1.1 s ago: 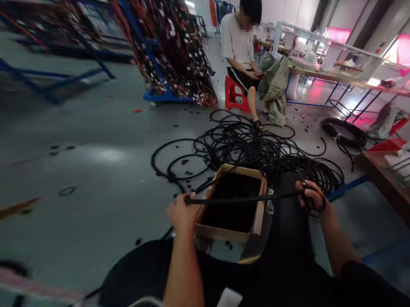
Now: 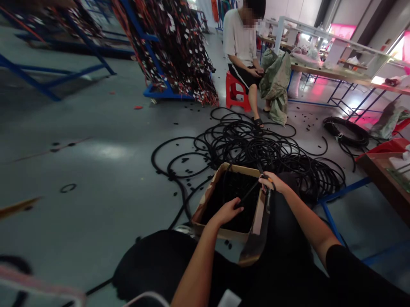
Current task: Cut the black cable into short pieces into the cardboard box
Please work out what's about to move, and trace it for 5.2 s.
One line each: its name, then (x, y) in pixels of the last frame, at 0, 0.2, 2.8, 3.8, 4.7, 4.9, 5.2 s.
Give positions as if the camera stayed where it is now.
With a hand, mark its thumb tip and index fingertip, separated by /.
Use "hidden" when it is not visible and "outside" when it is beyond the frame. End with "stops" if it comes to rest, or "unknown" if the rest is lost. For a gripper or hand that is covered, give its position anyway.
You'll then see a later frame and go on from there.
long black cable: (249, 193) hidden hidden (232, 190) stops
scissors with orange tab: (265, 182) (249, 187) (245, 174) (239, 193) stops
right hand: (255, 181)/(260, 180) (240, 190)/(244, 188) (236, 174)/(241, 176) (228, 203)/(237, 196) (229, 198)/(238, 195) stops

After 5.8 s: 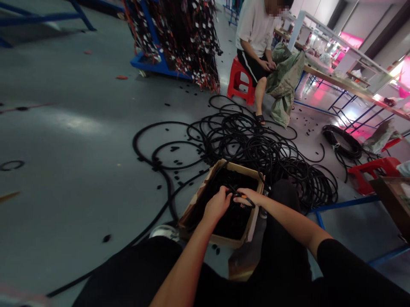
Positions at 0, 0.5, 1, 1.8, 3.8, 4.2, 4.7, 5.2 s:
long black cable: (231, 192) (232, 188) (233, 196) (228, 198) hidden (235, 186) (217, 194) (214, 195)
scissors with orange tab: (240, 195) (240, 194) (243, 200) (249, 200) hidden (235, 205) (230, 207) (226, 208)
smartphone: hidden hidden hidden hidden outside (301, 194) (290, 201) (288, 200)
left hand: (229, 194)/(228, 193) (230, 195)/(229, 194) (231, 201)/(232, 201) (226, 205)/(226, 203) unknown
right hand: (227, 203)/(237, 199) (229, 201)/(238, 200) (237, 205)/(238, 203) (242, 206)/(240, 203) outside (298, 211)/(309, 192) (293, 212)/(299, 195) (287, 218)/(297, 194)

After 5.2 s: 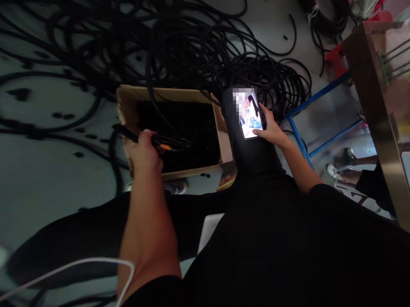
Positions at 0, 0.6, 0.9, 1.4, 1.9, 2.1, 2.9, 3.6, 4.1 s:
long black cable: (129, 135) (127, 135) (127, 135) (126, 135) (169, 153) (175, 151) (148, 154) (170, 144) (170, 146)
scissors with orange tab: (168, 143) (167, 142) (167, 142) (168, 144) (195, 162) (195, 160) (196, 157) stops
left hand: (150, 137)/(150, 134) (148, 136)/(147, 134) (148, 134)/(146, 134) (149, 136)/(150, 134) (185, 151)/(185, 153) (188, 149)/(187, 152) (146, 153)/(141, 149) (175, 148)/(169, 149) (185, 136)/(186, 147)
right hand: (249, 132)/(257, 104) (253, 126)/(257, 103) (255, 126)/(257, 104) (257, 120)/(254, 106) (201, 162)/(189, 153) (199, 164)/(190, 153) unknown

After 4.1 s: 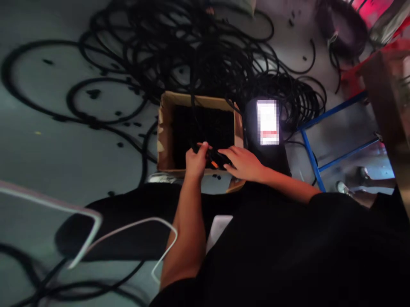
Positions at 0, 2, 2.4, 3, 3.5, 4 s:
long black cable: (195, 147) (193, 138) (194, 142) (193, 146) (167, 139) (131, 111)
scissors with orange tab: (217, 159) (215, 151) (214, 152) (214, 155) (196, 148) (178, 128)
smartphone: (268, 122) outside outside hidden hidden hidden
left hand: (209, 139)/(207, 149) (205, 136)/(208, 142) (203, 139)/(206, 144) (202, 141)/(206, 146) (178, 129)/(183, 137) (154, 108)/(150, 117)
right hand: (226, 163)/(219, 150) (396, 139)/outside outside (183, 86)/outside (173, 67)/(149, 20) (144, 64)/(116, 63)

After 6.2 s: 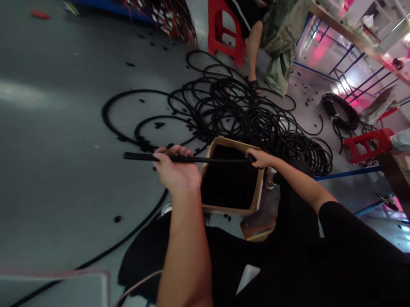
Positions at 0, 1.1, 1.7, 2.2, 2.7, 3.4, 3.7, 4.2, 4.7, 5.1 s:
long black cable: (189, 159) hidden (214, 158) (229, 166) (227, 172) (223, 168) (229, 173) stops
scissors with orange tab: (251, 159) (291, 151) (240, 164) (243, 165) (240, 172) (244, 168) (242, 172) stops
right hand: (255, 166)/(248, 157) (285, 158)/(278, 146) (233, 170)/(232, 165) (234, 169)/(236, 169) (233, 178)/(236, 174) (237, 175)/(238, 172) (234, 181)/(236, 176) (231, 180)/(235, 176) (230, 179)/(237, 175) (233, 180)/(238, 176)

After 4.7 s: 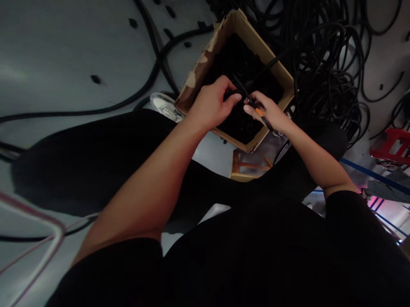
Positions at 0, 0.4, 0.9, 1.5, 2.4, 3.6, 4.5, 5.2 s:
long black cable: (233, 92) (235, 91) (230, 84) (240, 94) (241, 91) (243, 96) (237, 90) (242, 96)
scissors with orange tab: (252, 102) (255, 105) (262, 104) (255, 106) (262, 106) (261, 108) (263, 109) (260, 107)
left hand: (241, 96)/(238, 92) (239, 92)/(236, 100) (238, 89)/(235, 94) (249, 104)/(241, 97) (241, 94)/(242, 100) (254, 94)/(247, 94) (252, 91)/(246, 92) (250, 98)/(245, 99)
right hand: (233, 106)/(245, 105) (235, 111)/(247, 107) (245, 108)/(249, 106) (239, 109)/(250, 112) (244, 111)/(254, 109) (240, 109)/(252, 110) (245, 113)/(252, 109) (242, 110)/(247, 108)

